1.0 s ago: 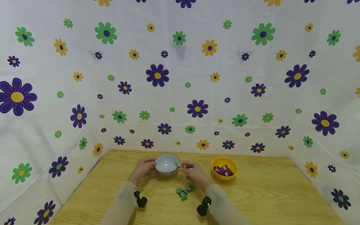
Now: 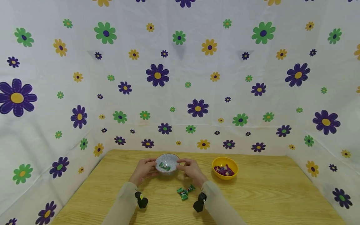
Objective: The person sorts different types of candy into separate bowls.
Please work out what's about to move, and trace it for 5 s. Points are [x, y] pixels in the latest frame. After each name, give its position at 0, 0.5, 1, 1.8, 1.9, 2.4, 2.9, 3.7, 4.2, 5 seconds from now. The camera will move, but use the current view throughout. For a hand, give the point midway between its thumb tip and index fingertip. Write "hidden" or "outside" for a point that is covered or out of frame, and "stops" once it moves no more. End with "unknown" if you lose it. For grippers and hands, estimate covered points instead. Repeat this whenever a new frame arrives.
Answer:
green wrapped candy: hidden [196, 177] [196, 177] [198, 177] [198, 177] [197, 180] [197, 180] [195, 175] [191, 172] [183, 167]
right hand: [172, 160] [181, 159] [187, 164] [192, 172] [192, 173] [191, 176] [191, 176] [189, 172] [185, 169] [177, 165]

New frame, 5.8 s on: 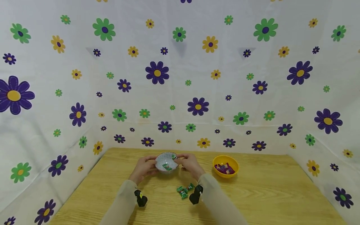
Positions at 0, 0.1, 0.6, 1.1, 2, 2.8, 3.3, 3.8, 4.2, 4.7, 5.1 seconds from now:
green wrapped candy: [174, 157] [174, 157] [164, 167] stops
green wrapped candy: [190, 187] [190, 187] [190, 187] [190, 187] [190, 187] [189, 187] [190, 187] [190, 187] [190, 186] [190, 184] [188, 180]
right hand: [170, 156] [169, 156] [171, 157] [175, 162] [181, 175] [184, 182] [183, 184] [184, 183] [184, 182] [184, 181] [182, 177]

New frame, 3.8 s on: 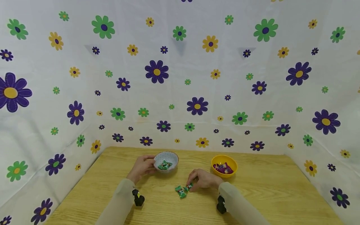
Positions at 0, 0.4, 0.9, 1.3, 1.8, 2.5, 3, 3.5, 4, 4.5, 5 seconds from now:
green wrapped candy: [189, 187] [189, 186] [188, 183] [186, 179] [180, 172] [173, 163] [169, 166] stops
right hand: [183, 183] [183, 182] [183, 180] [180, 176] [174, 170] [167, 161] [166, 158] [170, 162] [175, 171] [176, 183] [175, 186]

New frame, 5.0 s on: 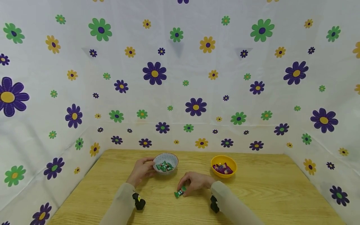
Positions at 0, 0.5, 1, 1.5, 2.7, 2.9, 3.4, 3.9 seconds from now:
green wrapped candy: [181, 192] [181, 192] [181, 191] [180, 187] [172, 170] [168, 167] [164, 164] [163, 166]
right hand: [175, 187] [176, 186] [176, 186] [176, 182] [166, 167] [163, 164] [160, 161] [162, 159]

